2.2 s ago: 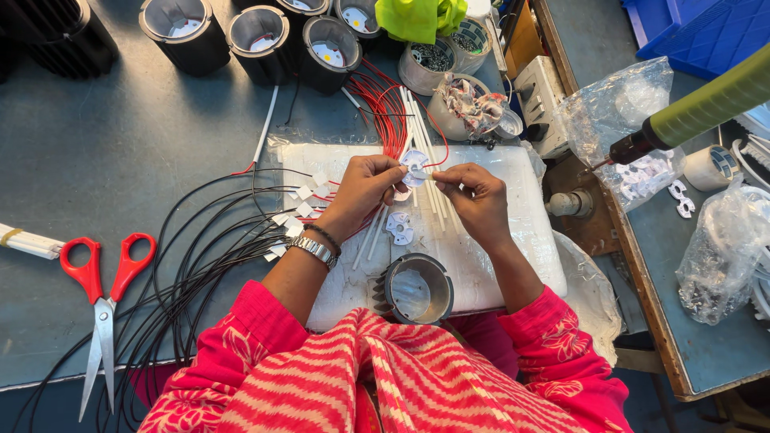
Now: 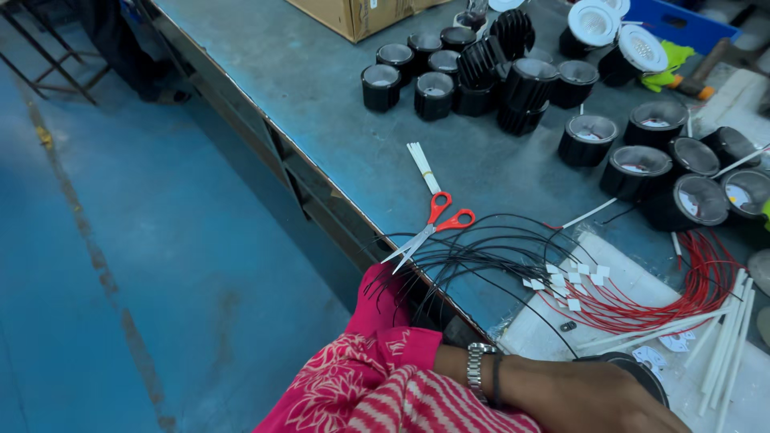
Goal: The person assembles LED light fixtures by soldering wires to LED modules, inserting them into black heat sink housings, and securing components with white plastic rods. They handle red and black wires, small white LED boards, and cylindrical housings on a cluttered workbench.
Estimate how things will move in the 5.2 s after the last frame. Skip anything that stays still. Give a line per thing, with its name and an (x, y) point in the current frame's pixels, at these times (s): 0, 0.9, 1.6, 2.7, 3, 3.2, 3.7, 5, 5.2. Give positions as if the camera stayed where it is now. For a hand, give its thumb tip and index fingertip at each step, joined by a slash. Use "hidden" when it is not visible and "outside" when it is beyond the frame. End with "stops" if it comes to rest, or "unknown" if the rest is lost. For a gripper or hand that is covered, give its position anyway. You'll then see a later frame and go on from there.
white LED module with red and black wires: hidden (641, 407) (606, 417) (609, 389) (612, 403) (602, 406) (596, 409) (598, 406) (595, 403)
black cylindrical heat sink housing: (628, 375) (628, 375) (619, 417) (620, 399) (629, 405) (616, 407) (615, 411) (614, 407) (609, 404)
left hand: outside (614, 398)/(623, 391) outside/(563, 394) outside/(613, 422) outside/(617, 431) outside/(597, 432) outside outside/(593, 426) outside/(592, 424)
right hand: (666, 398)/(685, 377) (657, 428)/(651, 411) outside/(616, 424) outside/(629, 408) outside outside outside outside outside

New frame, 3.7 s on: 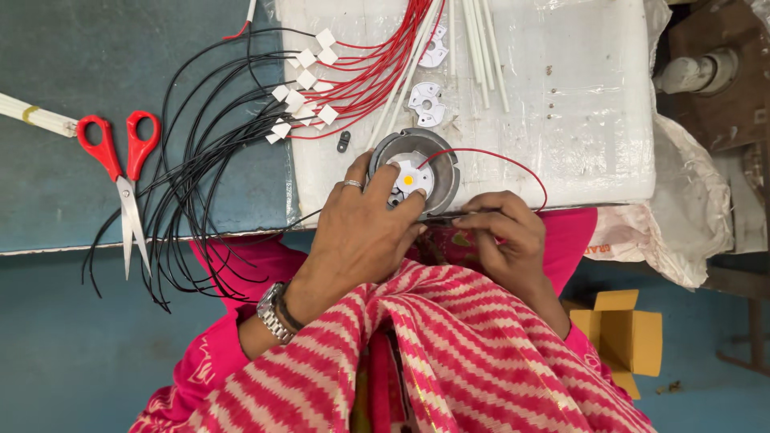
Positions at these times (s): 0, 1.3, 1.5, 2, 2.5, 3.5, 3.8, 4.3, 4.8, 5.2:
black cylindrical heat sink housing: (415, 174) (412, 173) (408, 175) (404, 176) (405, 176) (404, 177) (407, 177) (408, 177) (404, 185) (407, 184)
green electric screwdriver: hidden hidden hidden outside outside (736, 3) outside (661, 122) (660, 119) (672, 112)
left hand: (419, 234)/(423, 196) (417, 223)/(416, 195) (411, 224)/(414, 195) (407, 225)/(411, 192) (409, 227)/(414, 193) (408, 228)/(414, 196) (421, 233)/(413, 200) (446, 231)/(418, 197) (443, 204)/(431, 190) (438, 205)/(408, 195)
right hand: (475, 221)/(462, 218) (738, 93)/(718, 84) (693, 54)/(650, 59) outside outside outside outside outside/(698, 106) outside/(738, 71) outside/(739, 69)

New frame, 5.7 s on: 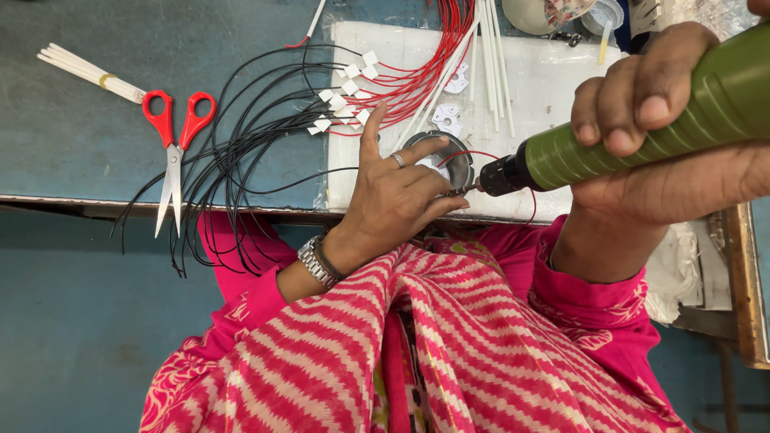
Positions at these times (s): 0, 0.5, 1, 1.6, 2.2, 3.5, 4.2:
green electric screwdriver: (650, 127) (641, 123) (638, 125) (640, 124) (654, 113) (637, 130) (608, 133)
left hand: (464, 204)/(442, 192) (462, 204)/(440, 189) (461, 204)/(436, 194) (457, 206)/(440, 190) (451, 241)/(435, 189) (440, 239)/(441, 203) (436, 228)/(436, 202)
right hand: outside/(680, 104) outside/(683, 66) outside/(680, 76) outside/(671, 83) outside/(684, 80) outside/(681, 62) (745, 175)/(648, 64)

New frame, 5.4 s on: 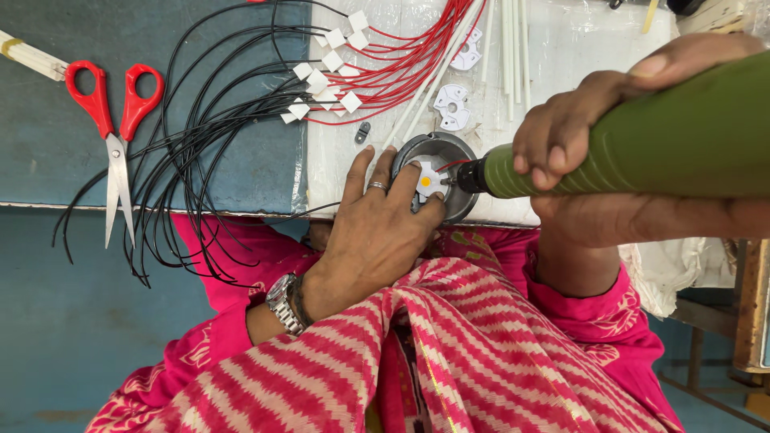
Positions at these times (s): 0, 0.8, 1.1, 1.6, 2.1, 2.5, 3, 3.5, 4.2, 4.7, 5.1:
white LED module with red and black wires: (428, 180) (432, 181) (434, 178) (431, 178) (430, 178) (429, 186) (429, 189) (421, 192) (417, 193) (406, 191) (409, 189)
black cylindrical heat sink housing: (434, 178) (439, 177) (440, 176) (437, 176) (435, 175) (435, 183) (435, 187) (425, 192) (421, 192) (407, 190) (409, 187)
green electric screwdriver: (632, 149) (679, 137) (664, 139) (643, 137) (643, 144) (636, 156) (626, 173) (717, 186) (725, 133) outside outside
left hand: (427, 221)/(433, 201) (430, 222)/(438, 200) (432, 221)/(439, 200) (429, 219)/(436, 199) (426, 219)/(434, 199) (428, 224)/(432, 204) (431, 225)/(429, 213) (414, 235)/(422, 212) (410, 233)/(422, 209) (402, 240)/(416, 208) (410, 239)/(419, 207)
right hand: outside/(643, 71) outside/(736, 78) outside/(715, 49) outside/(671, 65) outside/(671, 76) outside/(664, 91) outside/(658, 98) outside/(693, 191) outside/(741, 86) outside outside

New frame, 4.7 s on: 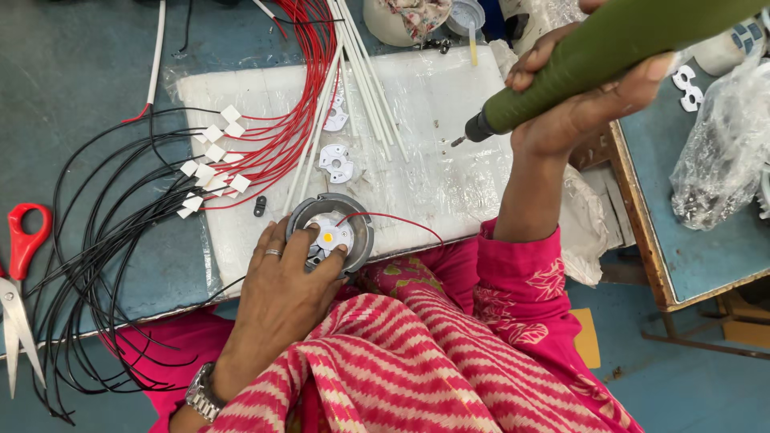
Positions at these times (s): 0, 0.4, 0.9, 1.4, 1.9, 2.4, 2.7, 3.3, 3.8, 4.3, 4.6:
white LED module with red and black wires: (330, 236) (331, 233) (332, 233) (333, 233) (334, 233) (335, 232) (336, 231) (335, 230) (333, 229) (341, 229) (337, 215)
black cylindrical heat sink housing: (330, 235) (330, 231) (342, 214) (342, 225) (342, 227) (343, 227) (342, 229) (340, 226) (337, 227) (343, 230) (344, 218)
green electric screwdriver: (596, 54) (598, 61) (563, 167) (549, 144) (496, 156) (438, 138) (401, 114) (403, 142) (602, 14) stops
left hand: (339, 281)/(341, 248) (346, 279)/(343, 247) (376, 237)/(376, 221) (369, 241)/(367, 235) (378, 272)/(330, 187) (374, 279)/(306, 186) (371, 277)/(307, 189) (372, 275)/(307, 188) (347, 300)/(312, 252) (337, 277)/(305, 200) (352, 253)/(332, 211)
right hand: (664, 80)/(579, 15) (687, 90)/(583, 20) (710, 119)/(631, 140) (688, 90)/(616, 122) (645, 140)/(530, 120) (583, 143)/(422, 73) (527, 93)/(372, 86) (515, 161)/(376, 119) (406, 167)/(426, 86) (367, 269)/(353, 186) (386, 256)/(382, 191)

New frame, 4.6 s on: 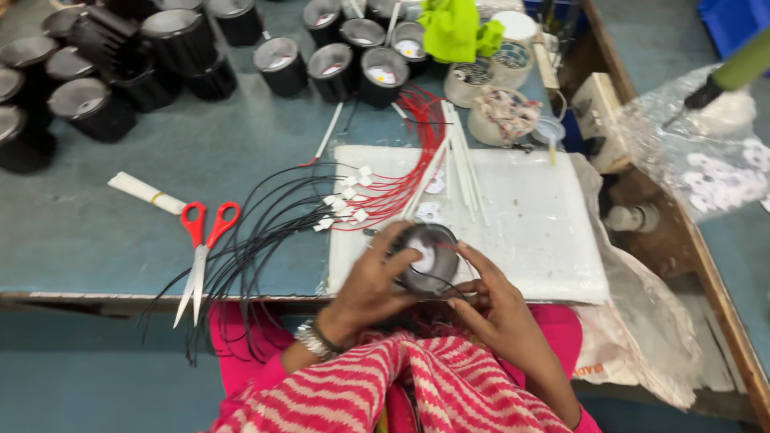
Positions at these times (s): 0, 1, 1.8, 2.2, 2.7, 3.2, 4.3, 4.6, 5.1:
white LED module with red and black wires: (420, 255) (320, 197) (385, 221) (391, 225) (390, 229) (393, 231) (403, 233) (390, 221) (455, 269)
black cylindrical heat sink housing: (425, 259) (324, 196) (393, 225) (397, 230) (397, 235) (399, 236) (409, 238) (395, 222) (468, 277)
left hand: (424, 293)/(418, 248) (357, 233)/(302, 196) (409, 254)/(374, 225) (409, 255)/(381, 232) (399, 252)/(383, 238) (403, 256)/(386, 241) (418, 264)/(393, 229) (428, 269)/(360, 213) (463, 322)/(422, 296)
right hand: (454, 302)/(461, 244) (457, 290)/(466, 283) (438, 294)/(458, 302) (438, 285)/(460, 296) (423, 300)/(440, 298) (414, 276)/(428, 281) (414, 281)/(423, 262) (401, 287)/(443, 228) (391, 201)/(395, 185)

